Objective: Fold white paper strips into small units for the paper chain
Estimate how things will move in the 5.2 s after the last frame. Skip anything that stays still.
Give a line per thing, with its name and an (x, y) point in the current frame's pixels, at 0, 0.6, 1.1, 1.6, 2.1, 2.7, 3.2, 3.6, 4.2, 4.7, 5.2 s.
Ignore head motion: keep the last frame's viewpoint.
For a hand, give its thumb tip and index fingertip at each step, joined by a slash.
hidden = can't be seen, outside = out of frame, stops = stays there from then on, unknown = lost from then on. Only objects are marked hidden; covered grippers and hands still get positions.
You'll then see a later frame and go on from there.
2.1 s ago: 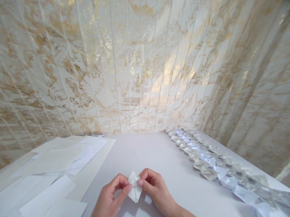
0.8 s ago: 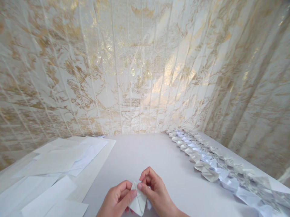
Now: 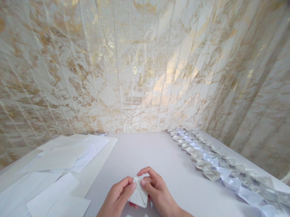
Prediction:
small folded white paper unit: (139, 192) (137, 186) (138, 189) (138, 178) (139, 183) (138, 183) (139, 187) (138, 187) (137, 181) (135, 184) (132, 184)
left hand: (138, 182)/(139, 193) (135, 178)/(135, 187) (137, 182)/(139, 190) (136, 180)/(142, 184) (136, 180)/(142, 190) (139, 183)/(140, 195) unknown
right hand: (141, 179)/(138, 178) (140, 180)/(140, 179) (141, 190)/(137, 191) (139, 183)/(140, 188) (139, 180)/(146, 185) (139, 181)/(143, 179) (139, 183)/(138, 179) (139, 184)/(137, 180) (141, 178)/(136, 177) (135, 189)/(133, 185) (135, 193)/(130, 181)

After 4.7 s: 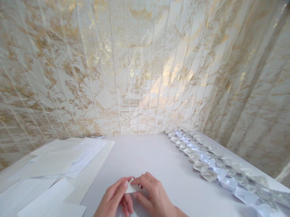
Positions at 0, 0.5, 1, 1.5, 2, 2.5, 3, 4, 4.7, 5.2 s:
small folded white paper unit: (132, 187) (130, 188) (132, 189) (134, 186) (132, 192) (134, 192) (136, 193) (134, 184) (135, 192) (135, 192)
left hand: (129, 181)/(135, 181) (135, 192)/(134, 189) (136, 193)/(133, 193) (134, 191)/(135, 179) (135, 194)/(134, 181) (138, 193)/(135, 209) (139, 200)/(136, 203) (130, 187)/(131, 182) (133, 188)/(132, 197) (132, 186)/(127, 194)
right hand: (132, 193)/(130, 189) (133, 197)/(127, 185) (134, 199)/(127, 187) (142, 188)/(130, 188) (135, 188)/(132, 186) (136, 186)/(137, 195) (136, 183)/(139, 191) (137, 187)/(134, 183) (135, 186)/(139, 194) (136, 186)/(141, 184)

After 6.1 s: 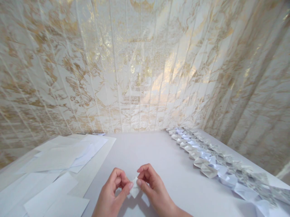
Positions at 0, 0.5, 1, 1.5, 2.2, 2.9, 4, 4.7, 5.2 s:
small folded white paper unit: (135, 187) (136, 185) (135, 184) (131, 181) (134, 189) (136, 188) (137, 186) (133, 183) (132, 186)
left hand: (131, 180)/(124, 185) (131, 181)/(128, 186) (131, 181)/(132, 186) (132, 177)/(131, 190) (135, 183)/(133, 200) (138, 183)/(137, 204) (139, 187)/(137, 204) (132, 188)/(134, 186) (128, 188)/(131, 187)
right hand: (137, 181)/(138, 177) (135, 179)/(140, 191) (138, 176)/(142, 192) (133, 199)/(132, 189) (134, 188)/(136, 193) (136, 183)/(139, 185) (138, 185)/(137, 182) (140, 182)/(137, 184) (137, 188)/(131, 188)

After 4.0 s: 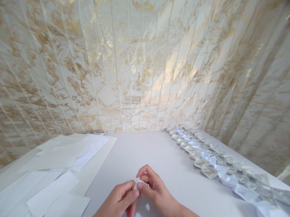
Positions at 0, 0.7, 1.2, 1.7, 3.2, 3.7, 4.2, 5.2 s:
small folded white paper unit: (138, 185) (133, 182) (132, 185) (132, 179) (134, 178) (134, 177) (135, 178) (132, 185)
left hand: (139, 187)/(137, 203) (133, 187)/(135, 185) (128, 187)/(132, 186) (128, 183)/(133, 177) (129, 173)/(129, 178) (130, 175)/(129, 179) (129, 174)/(126, 179) (135, 184)/(134, 194)
right hand: (138, 184)/(138, 181) (140, 181)/(138, 183) (138, 187)/(132, 187) (140, 184)/(133, 184) (142, 176)/(140, 179) (142, 174)/(142, 178) (138, 182)/(139, 176) (135, 185)/(137, 192)

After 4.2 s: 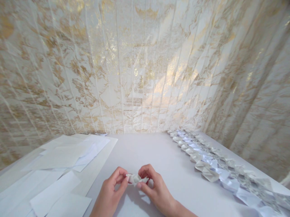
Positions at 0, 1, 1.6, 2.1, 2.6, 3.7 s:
small folded white paper unit: (135, 180) (133, 186) (136, 183) (133, 191) stops
left hand: (130, 175)/(127, 181) (136, 185)/(135, 196) (132, 178)/(135, 184) (132, 189)/(134, 187) (127, 188)/(132, 191) (125, 189)/(133, 183)
right hand: (139, 184)/(140, 178) (136, 186)/(138, 193) (141, 180)/(138, 180) (136, 196)/(137, 190) (139, 194)/(138, 190) (146, 191)/(136, 177)

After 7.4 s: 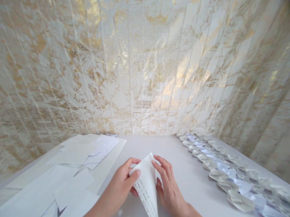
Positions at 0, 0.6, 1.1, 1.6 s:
white paper piece with handwriting: (146, 183) (143, 188) stops
cream paper sheet: (74, 154) (74, 154) (79, 148) (71, 143)
left hand: (141, 167)/(141, 164) (138, 178)/(139, 181) (89, 154)/(80, 148) (66, 141)/(67, 143)
right hand: (163, 179)/(152, 163) (154, 207)/(150, 206) (154, 201)/(153, 207) (154, 202)/(151, 205)

